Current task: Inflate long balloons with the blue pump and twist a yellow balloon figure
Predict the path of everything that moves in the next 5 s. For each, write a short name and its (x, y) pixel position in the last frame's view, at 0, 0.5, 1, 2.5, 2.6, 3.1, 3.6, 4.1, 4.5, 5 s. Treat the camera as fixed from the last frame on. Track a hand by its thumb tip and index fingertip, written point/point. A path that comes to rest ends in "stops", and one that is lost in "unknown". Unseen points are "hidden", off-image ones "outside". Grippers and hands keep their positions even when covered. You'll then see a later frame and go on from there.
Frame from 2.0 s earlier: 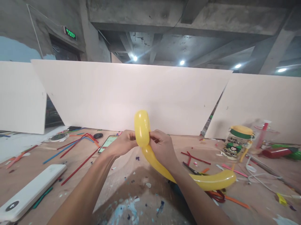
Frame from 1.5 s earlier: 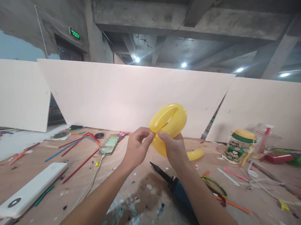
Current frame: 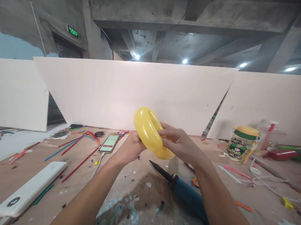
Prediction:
long yellow balloon: (154, 137) (152, 140) (145, 129) (145, 138) (146, 133) (160, 148) (156, 126) (160, 129) (162, 131) (165, 120)
left hand: (160, 144)/(164, 140) (153, 147)/(158, 140) (143, 124)/(146, 122) (125, 122)/(134, 121) (124, 122)/(133, 120) (143, 127)/(138, 117) (131, 120)/(128, 116) (153, 140)/(147, 118) (151, 151)/(158, 132) (138, 125)/(137, 113)
right hand: (157, 140)/(149, 136) (156, 142)/(151, 142) (152, 136)/(146, 137) (139, 152)/(140, 142) (142, 144)/(144, 137) (161, 155)/(159, 149) (161, 131)/(161, 121) (159, 132)/(159, 123) (165, 129)/(174, 120) (160, 125)/(163, 126)

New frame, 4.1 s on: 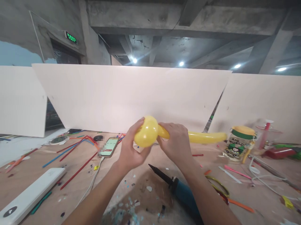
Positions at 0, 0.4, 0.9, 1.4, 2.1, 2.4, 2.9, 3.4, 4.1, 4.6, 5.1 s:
long yellow balloon: (159, 131) (161, 134) (163, 123) (162, 123) (158, 125) (157, 125) (158, 125) (158, 125) (158, 127) (158, 129) (153, 132)
left hand: (152, 143)/(145, 122) (150, 154)/(156, 135) (137, 129)/(135, 116) (140, 129)/(135, 117) (138, 128)/(131, 116) (138, 127)/(133, 114) (137, 126)/(135, 113) (135, 124)/(136, 116) (130, 125)/(127, 122) unknown
right hand: (158, 135)/(158, 125) (164, 132)/(172, 122) (159, 128)/(162, 128) (159, 126)/(159, 128) (156, 129)/(157, 130) (155, 130)/(156, 130) (155, 130)/(157, 130) (154, 130)/(156, 129) (154, 132)/(157, 132) (154, 134)/(159, 126) (150, 137)/(153, 127)

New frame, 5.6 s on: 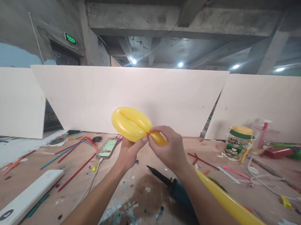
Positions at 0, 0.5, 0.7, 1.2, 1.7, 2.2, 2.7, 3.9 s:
long yellow balloon: (154, 136) (152, 132) (151, 131) (150, 132) (152, 149) (151, 143) (150, 142) (153, 141)
left hand: (148, 137)/(149, 129) (150, 137)/(151, 128) (148, 134)/(150, 128) (147, 135)/(147, 130) (146, 137)/(150, 139) (146, 139)/(144, 137) (145, 138)/(146, 134) (144, 137)/(144, 142)
right hand: (153, 136)/(151, 133) (155, 133)/(153, 133) (152, 135)/(150, 134) (153, 135)/(150, 133) (155, 138)/(148, 138) (153, 135)/(148, 134) (151, 138)/(145, 131) (153, 141)/(150, 138)

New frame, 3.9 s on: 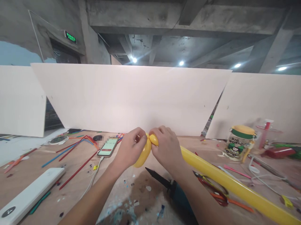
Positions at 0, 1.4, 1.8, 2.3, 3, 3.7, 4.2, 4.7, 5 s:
long yellow balloon: (154, 140) (154, 140) (154, 142) (153, 142) (153, 142) (155, 145) (154, 147) (153, 145) (151, 145)
left hand: (145, 136)/(145, 141) (143, 142)/(145, 142) (141, 140)/(146, 139) (144, 145)/(147, 146) (144, 143)/(148, 141) (143, 145)/(149, 145) (144, 146)/(148, 148) (151, 147)/(147, 141) (150, 148)/(147, 142)
right hand: (154, 140)/(150, 137) (148, 142)/(148, 140) (148, 144)/(147, 140) (150, 144)/(148, 140) (151, 143)/(147, 139) (152, 146)/(145, 144) (150, 146)/(145, 149) (151, 139)/(147, 141) (154, 136)/(151, 138)

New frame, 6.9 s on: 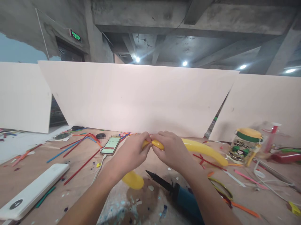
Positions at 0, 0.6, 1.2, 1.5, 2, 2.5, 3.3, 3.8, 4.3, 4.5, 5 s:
long yellow balloon: (159, 144) (136, 99) (126, 107) (129, 105) (157, 109) (135, 102) (95, 123) (95, 127) (107, 125) (112, 124) (112, 125)
left hand: (151, 144)/(152, 146) (121, 118)/(120, 121) (132, 126)/(129, 126) (137, 126)/(135, 129) (150, 132)/(150, 133) (142, 125)/(141, 131) (114, 116)/(117, 121) (114, 116)/(111, 119) (127, 122)/(120, 134) (116, 115)/(117, 120) (123, 119)/(126, 123)
right hand: (156, 144)/(151, 142) (151, 142)/(149, 139) (177, 122)/(171, 122) (171, 125)/(168, 128) (158, 132)/(158, 140) (173, 123)/(169, 127) (162, 142)/(159, 142) (185, 121)/(175, 125) (139, 161)/(135, 151) (145, 152)/(147, 152) (150, 139)/(149, 150)

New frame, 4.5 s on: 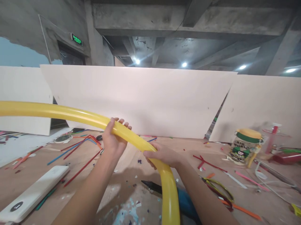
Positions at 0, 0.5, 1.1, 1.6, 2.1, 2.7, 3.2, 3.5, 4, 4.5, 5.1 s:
long yellow balloon: (111, 126) (110, 127) (100, 123) (109, 114) (116, 123) (102, 116) (130, 112) (96, 123) (106, 120) (136, 115) (102, 124)
left hand: (115, 118)/(116, 122) (122, 121)/(125, 125) (121, 118)/(119, 120) (129, 117)/(130, 122) (119, 118)/(128, 124) (110, 120)/(126, 127) (127, 119)/(134, 135) (113, 119)/(122, 123) (108, 114)/(117, 122) (134, 128)/(139, 136) (102, 116)/(110, 122)
right hand: (144, 153)/(146, 154) (149, 141)/(148, 151) (166, 129)/(162, 126) (143, 158)/(140, 143) (154, 147)/(147, 141) (151, 158)/(146, 159) (153, 167)/(143, 164) (160, 146)/(159, 130) (146, 181)/(130, 149) (138, 207)/(117, 172) (139, 178)/(126, 167)

